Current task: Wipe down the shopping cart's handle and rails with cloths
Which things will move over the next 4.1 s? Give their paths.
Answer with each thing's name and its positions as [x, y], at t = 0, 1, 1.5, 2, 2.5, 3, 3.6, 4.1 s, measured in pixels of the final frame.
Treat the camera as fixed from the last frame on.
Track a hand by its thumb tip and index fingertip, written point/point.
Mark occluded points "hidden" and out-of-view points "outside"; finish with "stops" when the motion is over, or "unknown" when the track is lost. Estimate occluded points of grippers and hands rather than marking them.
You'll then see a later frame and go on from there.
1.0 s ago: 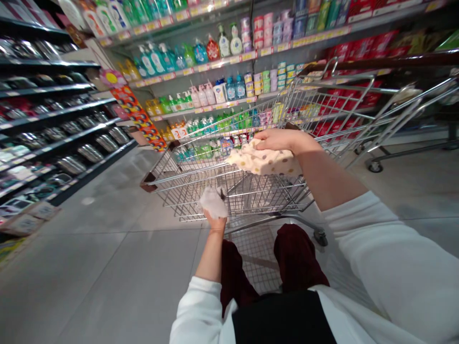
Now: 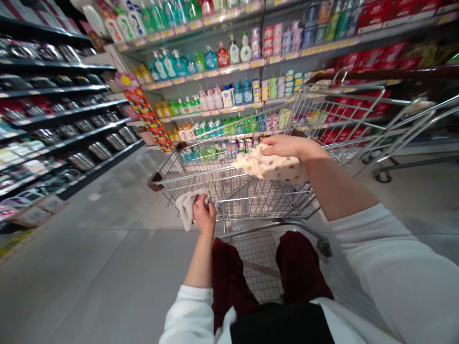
light gray cloth: [190, 206] [183, 202] [167, 191] [191, 222] [191, 205] [214, 222] [209, 209] [217, 217]
left hand: [208, 203]/[205, 195] [191, 197]/[185, 190] [179, 186]/[168, 179] [203, 218]/[195, 212] [187, 198]/[176, 194] [209, 218]/[199, 214] [215, 201]/[203, 195] [218, 216]/[213, 210]

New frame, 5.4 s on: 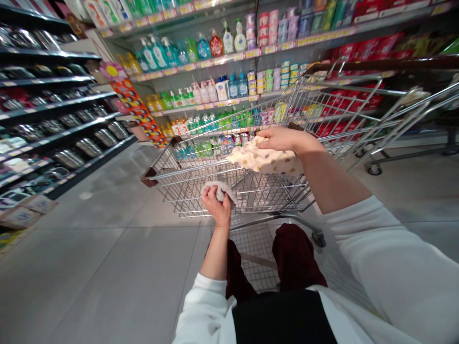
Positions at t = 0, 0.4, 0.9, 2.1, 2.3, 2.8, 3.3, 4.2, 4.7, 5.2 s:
light gray cloth: [219, 191] [223, 198] [225, 215] [228, 215] [230, 213] [237, 191] [236, 208] [241, 199] [240, 209] [244, 197]
left hand: [223, 193]/[217, 187] [229, 200]/[225, 190] [231, 218]/[235, 210] [237, 215]/[242, 204] [236, 219]/[241, 209] [243, 195]/[244, 181] [238, 213]/[244, 201] [246, 203]/[250, 189] [245, 212]/[251, 202] [263, 189]/[266, 183]

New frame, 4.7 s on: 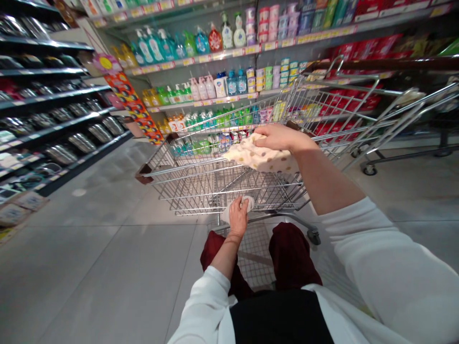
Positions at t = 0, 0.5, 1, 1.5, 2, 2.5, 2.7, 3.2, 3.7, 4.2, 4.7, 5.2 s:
light gray cloth: [237, 207] [240, 195] [241, 214] [256, 182] [248, 199] [260, 204] [244, 194] [243, 199] [220, 160] [223, 159] [224, 159] [219, 165]
cream polka-dot cloth: [261, 157] [260, 157] [261, 156] [259, 155] [259, 157] [260, 157] [261, 156] [260, 157] [261, 152] [259, 168] [255, 188] [301, 180]
left hand: [241, 211]/[247, 201] [260, 187]/[262, 181] [256, 212]/[260, 208] [269, 182]/[274, 174] [269, 201]/[273, 195] [258, 200]/[266, 192] [246, 196]/[252, 188] [237, 202]/[244, 192] [239, 142]/[233, 143] [237, 134]/[234, 143] [237, 135]/[233, 141] [241, 139]/[234, 143]
right hand: [256, 145]/[255, 145] [257, 144]/[256, 146] [256, 144]/[255, 145] [256, 144]/[255, 146] [255, 144]/[254, 145] [255, 145]/[254, 145] [255, 144]/[254, 145] [255, 144]/[255, 145] [258, 142]/[253, 136] [268, 173]/[261, 171] [266, 201]/[261, 199] [303, 181]/[314, 172]

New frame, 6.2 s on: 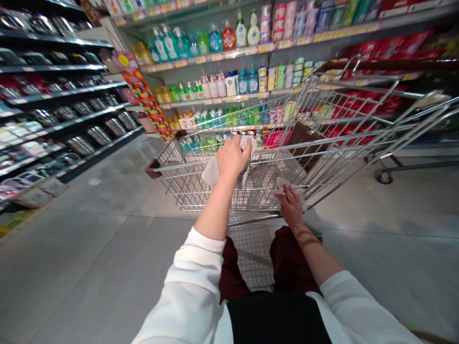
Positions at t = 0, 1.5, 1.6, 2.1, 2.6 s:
cream polka-dot cloth: [289, 192] [289, 202] [283, 206] [327, 173] [312, 192]
right hand: [283, 201]/[274, 196] [285, 212]/[275, 210] [282, 214]/[273, 211] [312, 185]/[311, 174] [298, 202]/[294, 198]

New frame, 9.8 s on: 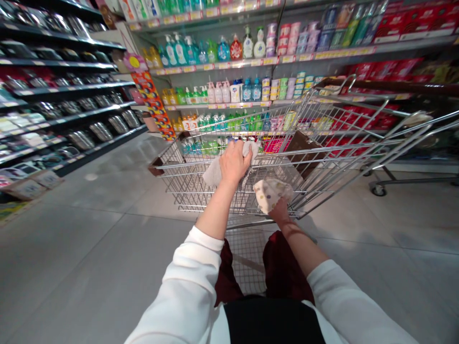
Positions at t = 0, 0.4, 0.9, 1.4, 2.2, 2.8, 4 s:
light gray cloth: [227, 163] [227, 164] [226, 163] [242, 169] [251, 146] [245, 165] [231, 170]
cream polka-dot cloth: [271, 194] [286, 183] [294, 162] stops
left hand: [250, 147]/[244, 149] [249, 147]/[243, 149] [250, 147]/[244, 149] [276, 163]/[270, 162] [253, 153]/[255, 141] [256, 173]/[259, 162] [238, 181]/[243, 172]
right hand: [259, 201]/[255, 191] [276, 182]/[272, 173] [272, 150]/[272, 149] stops

